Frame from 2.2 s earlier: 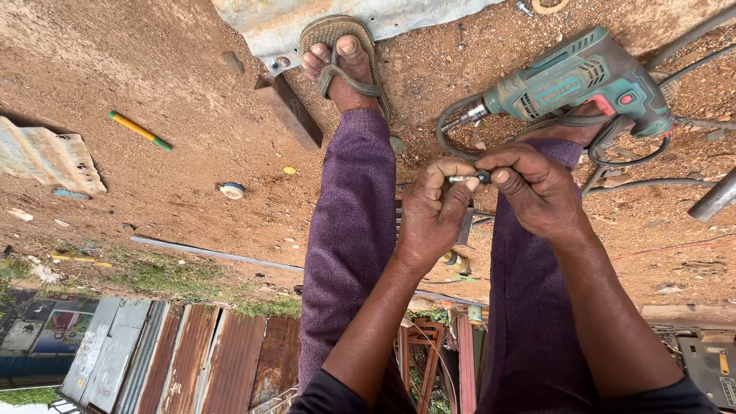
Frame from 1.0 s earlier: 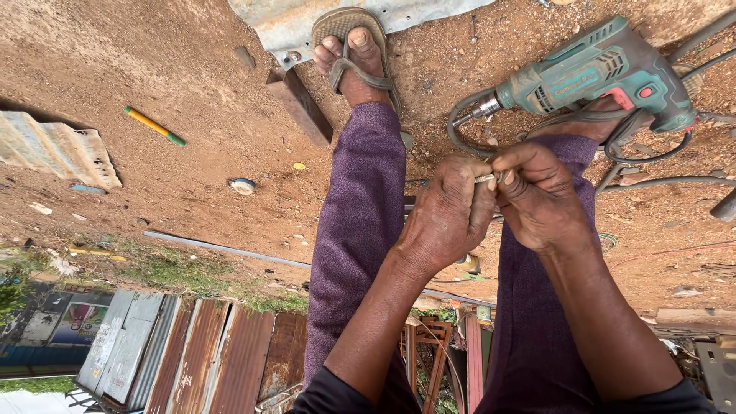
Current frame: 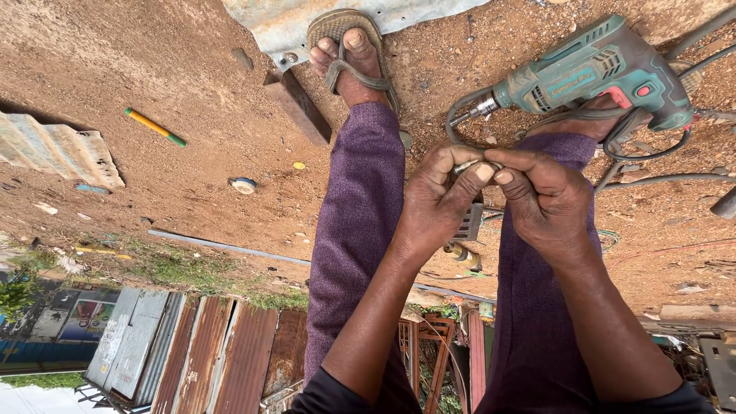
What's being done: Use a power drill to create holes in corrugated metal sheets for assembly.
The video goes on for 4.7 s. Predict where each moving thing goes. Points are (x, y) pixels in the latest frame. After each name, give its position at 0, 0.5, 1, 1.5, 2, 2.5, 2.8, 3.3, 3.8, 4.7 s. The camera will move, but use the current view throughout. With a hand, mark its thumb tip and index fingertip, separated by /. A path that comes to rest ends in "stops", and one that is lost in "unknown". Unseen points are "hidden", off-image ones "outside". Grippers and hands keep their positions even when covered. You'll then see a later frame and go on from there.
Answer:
small metal socket driver bit: (476, 166) (506, 210) (504, 196) (502, 182) (506, 177) (510, 171) (518, 174) (518, 175) (522, 179) (520, 182)
left hand: (485, 171)/(483, 161) (522, 215)/(525, 216) (505, 200)/(511, 210) (512, 189)/(520, 186) (510, 181)/(514, 176) (514, 182)/(517, 162) (520, 183)/(519, 167) (521, 187)/(521, 168) (527, 191)/(527, 171) (534, 197)/(533, 169)
right hand: (496, 173)/(493, 156) (520, 218)/(525, 187) (509, 207)/(493, 188) (511, 192)/(520, 179) (519, 176)/(524, 170) (522, 172)/(525, 165) (536, 174)/(536, 180) (546, 179)/(543, 165) (547, 182)/(551, 163) (543, 188)/(558, 170)

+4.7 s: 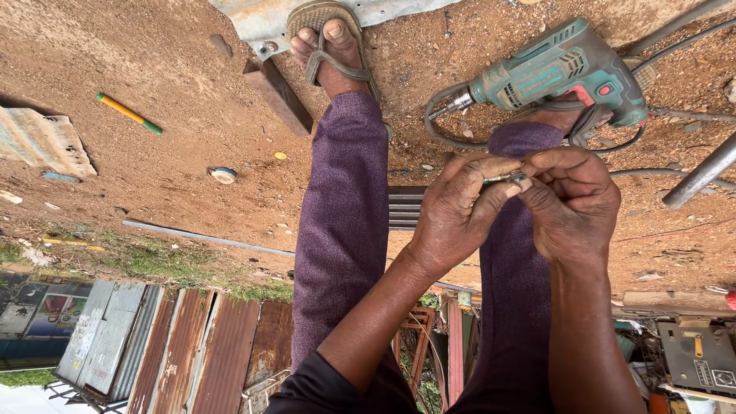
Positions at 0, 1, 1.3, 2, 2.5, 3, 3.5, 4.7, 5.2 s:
left hand: (517, 192)/(516, 165) (504, 180)/(506, 169) (496, 179)/(493, 179) (492, 178)/(490, 180) (492, 176)/(491, 183) (488, 170)/(489, 178) (500, 178)/(497, 185) (522, 183)/(522, 164) (505, 182)/(511, 165)
right hand: (525, 184)/(540, 166) (508, 187)/(520, 168) (502, 188)/(514, 172) (501, 198)/(507, 170) (499, 190)/(513, 192) (499, 197)/(514, 162) (506, 184)/(508, 169) (517, 181)/(527, 165) (520, 185)/(529, 169)

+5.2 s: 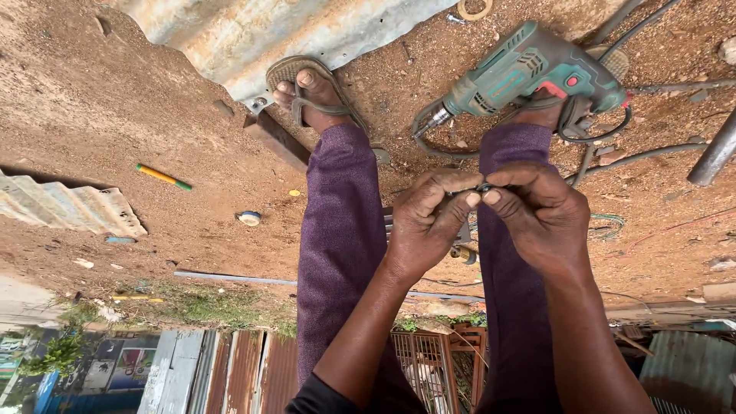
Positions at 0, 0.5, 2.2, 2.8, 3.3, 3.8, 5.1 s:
small metal socket driver bit: (478, 189) (478, 182) (286, 157) hidden hidden (270, 128) (254, 174)
steel-handled hammer: (716, 149) (716, 149) hidden (312, 169) (279, 161) (283, 161) (350, 159)
left hand: (475, 197)/(477, 181) (488, 189)/(487, 181) (282, 160)/(283, 157) (268, 126)/(278, 129) (272, 124)/(281, 125) (263, 130)/(269, 131) (252, 179)/(255, 176)
right hand: (490, 197)/(495, 182) (507, 191)/(504, 172) unknown

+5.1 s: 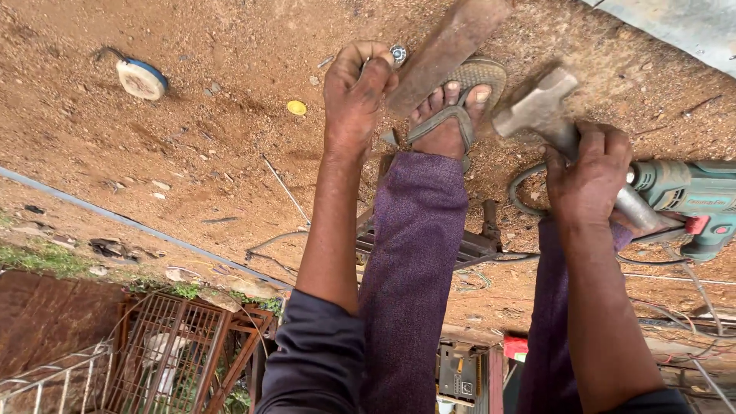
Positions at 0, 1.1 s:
small metal socket driver bit: (397, 54) (431, 49)
steel-handled hammer: (572, 146) (518, 146)
left hand: (386, 59)/(389, 58) (422, 59)/(411, 50)
right hand: (542, 148)/(578, 123) (392, 51)/(415, 5)

